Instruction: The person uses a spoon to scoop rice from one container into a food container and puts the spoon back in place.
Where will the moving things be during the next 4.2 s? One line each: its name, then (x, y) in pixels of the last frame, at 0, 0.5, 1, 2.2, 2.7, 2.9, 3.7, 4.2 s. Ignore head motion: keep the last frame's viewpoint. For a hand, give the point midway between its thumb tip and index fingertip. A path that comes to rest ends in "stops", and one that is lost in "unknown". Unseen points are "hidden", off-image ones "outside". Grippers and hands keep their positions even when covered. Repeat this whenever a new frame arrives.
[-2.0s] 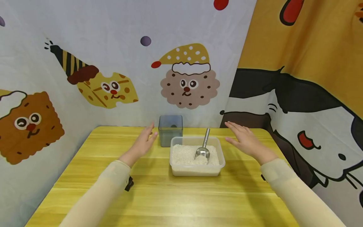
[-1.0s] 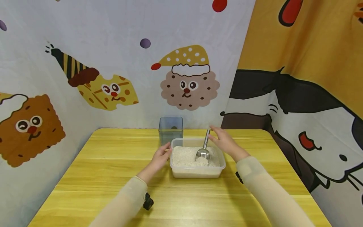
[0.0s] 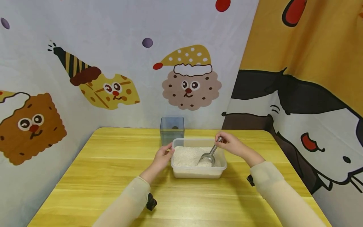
metal scoop: (209, 156) (210, 156) (212, 148) (211, 154) (210, 150) (210, 150) (210, 144) (207, 133)
right hand: (216, 143) (218, 148) (223, 144) (227, 150) (229, 150) (229, 150) (230, 145) (228, 134)

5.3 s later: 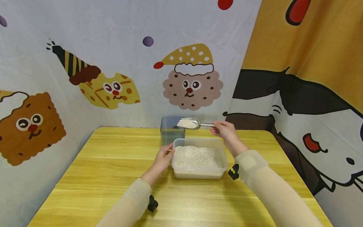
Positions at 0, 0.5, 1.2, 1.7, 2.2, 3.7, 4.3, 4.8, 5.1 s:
metal scoop: (195, 124) (192, 123) (189, 123) (189, 123) (191, 124) (218, 145) (219, 149) (218, 152) (218, 156)
right hand: (214, 123) (209, 121) (203, 119) (203, 119) (212, 123) (240, 146) (233, 152) (228, 157) (230, 157)

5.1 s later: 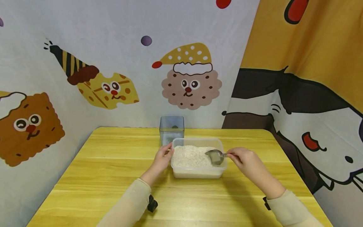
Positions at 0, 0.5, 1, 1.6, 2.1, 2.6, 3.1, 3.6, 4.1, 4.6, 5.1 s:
metal scoop: (217, 156) (216, 160) (213, 160) (211, 158) (211, 153) (212, 151) (212, 148) (211, 138) (207, 131) (201, 126) (195, 123)
right hand: (229, 156) (232, 156) (228, 157) (230, 156) (232, 155) (232, 153) (233, 151) (232, 142) (228, 134) (221, 128) (215, 124)

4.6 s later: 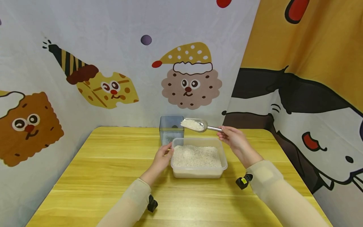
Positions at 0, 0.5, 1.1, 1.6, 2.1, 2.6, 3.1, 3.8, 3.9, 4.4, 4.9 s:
metal scoop: (201, 125) (195, 123) (191, 122) (188, 119) (185, 121) (188, 121) (197, 123) (209, 132) (210, 134) (215, 144) (216, 149)
right hand: (221, 128) (215, 124) (209, 120) (203, 116) (197, 120) (206, 119) (218, 124) (230, 135) (232, 137) (237, 147) (233, 150)

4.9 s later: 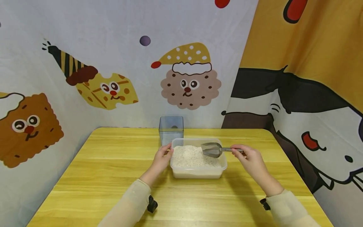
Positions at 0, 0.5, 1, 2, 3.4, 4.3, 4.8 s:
metal scoop: (216, 149) (217, 151) (217, 156) (213, 161) (209, 156) (210, 146) (206, 136)
right hand: (233, 150) (226, 154) (226, 157) (228, 157) (230, 156) (231, 148) (227, 137)

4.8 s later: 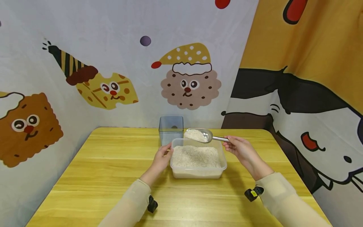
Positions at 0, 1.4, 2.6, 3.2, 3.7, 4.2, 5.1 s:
metal scoop: (206, 136) (192, 123) (186, 121) (187, 122) (193, 123) (202, 128) (212, 145)
right hand: (226, 138) (211, 123) (198, 120) (203, 119) (214, 124) (224, 131) (235, 145)

